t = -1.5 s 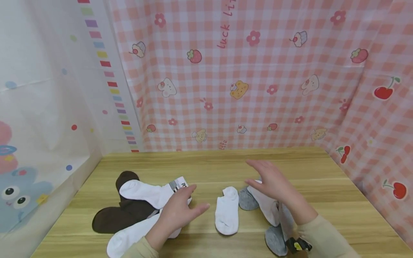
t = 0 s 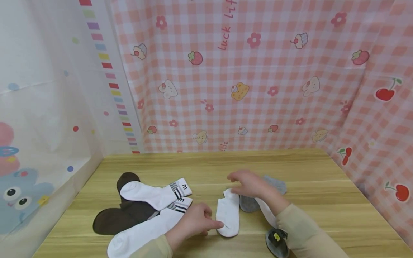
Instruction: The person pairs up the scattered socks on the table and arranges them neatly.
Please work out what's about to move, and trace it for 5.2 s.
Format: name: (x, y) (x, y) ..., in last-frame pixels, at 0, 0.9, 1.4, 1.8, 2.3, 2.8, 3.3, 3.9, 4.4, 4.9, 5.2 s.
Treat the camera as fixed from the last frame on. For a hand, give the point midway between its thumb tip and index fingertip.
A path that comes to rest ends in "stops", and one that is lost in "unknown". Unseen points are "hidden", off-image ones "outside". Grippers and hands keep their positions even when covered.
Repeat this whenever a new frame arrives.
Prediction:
white ankle sock: (228, 213) (228, 214) (228, 214) (226, 214) (220, 207) (216, 194) (217, 181) (218, 173) (218, 174) stops
left hand: (215, 217) (218, 223) (216, 223) (211, 218) (204, 206) (199, 190) (201, 175) (201, 166) (203, 166) (201, 167) (200, 169)
right hand: (228, 182) (225, 189) (225, 193) (226, 193) (228, 188) (228, 179) (229, 171) (230, 167) (230, 168) stops

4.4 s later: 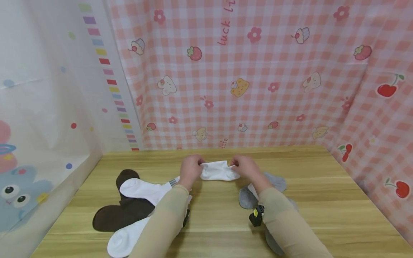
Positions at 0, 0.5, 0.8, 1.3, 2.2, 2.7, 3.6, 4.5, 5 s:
left hand: (203, 163) (201, 165) (200, 167) (200, 169) (201, 169) (203, 167) (210, 161) (223, 168) (231, 174)
right hand: (230, 166) (230, 167) (230, 168) (230, 170) (231, 170) (231, 168) (235, 162) (242, 161) (245, 159)

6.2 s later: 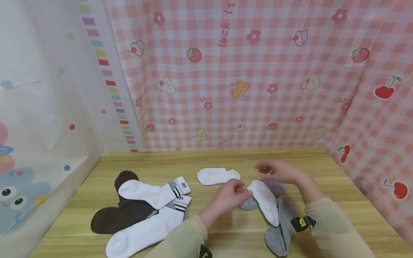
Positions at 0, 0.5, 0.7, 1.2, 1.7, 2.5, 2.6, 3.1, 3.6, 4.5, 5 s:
white ankle sock: (265, 201) (265, 201) (265, 201) (265, 201) (265, 201) (268, 201) (268, 201) (268, 201) (267, 200) (260, 196) (257, 187)
left hand: (245, 186) (245, 180) (245, 178) (247, 174) (247, 174) (250, 179) (250, 179) (250, 179) (250, 176) (241, 174) (236, 169)
right hand: (253, 171) (260, 178) (262, 180) (266, 183) (267, 182) (264, 186) (264, 186) (262, 187) (260, 184) (261, 177) (261, 184)

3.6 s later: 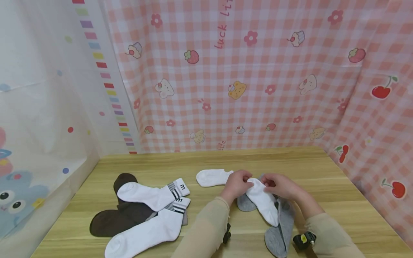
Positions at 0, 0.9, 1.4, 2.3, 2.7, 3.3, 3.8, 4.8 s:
white ankle sock: (263, 201) (256, 196) (252, 187) (252, 183) (251, 179) (249, 173) (247, 170) (234, 164)
left hand: (249, 177) (240, 175) (234, 170) (232, 169) (231, 168) (230, 166) (228, 164) (214, 159)
right hand: (259, 184) (260, 177) (259, 185) (261, 185) (262, 179) (263, 170) (261, 166) (250, 158)

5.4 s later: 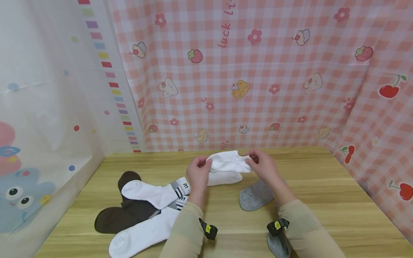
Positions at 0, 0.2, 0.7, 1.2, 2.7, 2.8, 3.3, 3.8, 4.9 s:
white ankle sock: (228, 162) (227, 162) (223, 165) (221, 170) (220, 175) stops
left hand: (209, 157) (208, 158) (204, 161) (204, 167) (202, 174) (202, 174) (199, 174) (197, 166) (213, 183)
right hand: (244, 156) (242, 156) (237, 159) (235, 163) (233, 169) (234, 169) (236, 170) (236, 166) (227, 177)

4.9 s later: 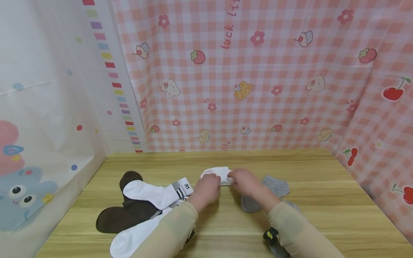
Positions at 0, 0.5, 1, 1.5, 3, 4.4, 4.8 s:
white ankle sock: (221, 174) (221, 175) (220, 172) (221, 167) (221, 161) stops
left hand: (215, 184) (215, 188) (215, 185) (216, 179) (216, 173) (218, 170) (220, 166)
right hand: (229, 178) (228, 182) (228, 180) (230, 175) (228, 169) stops

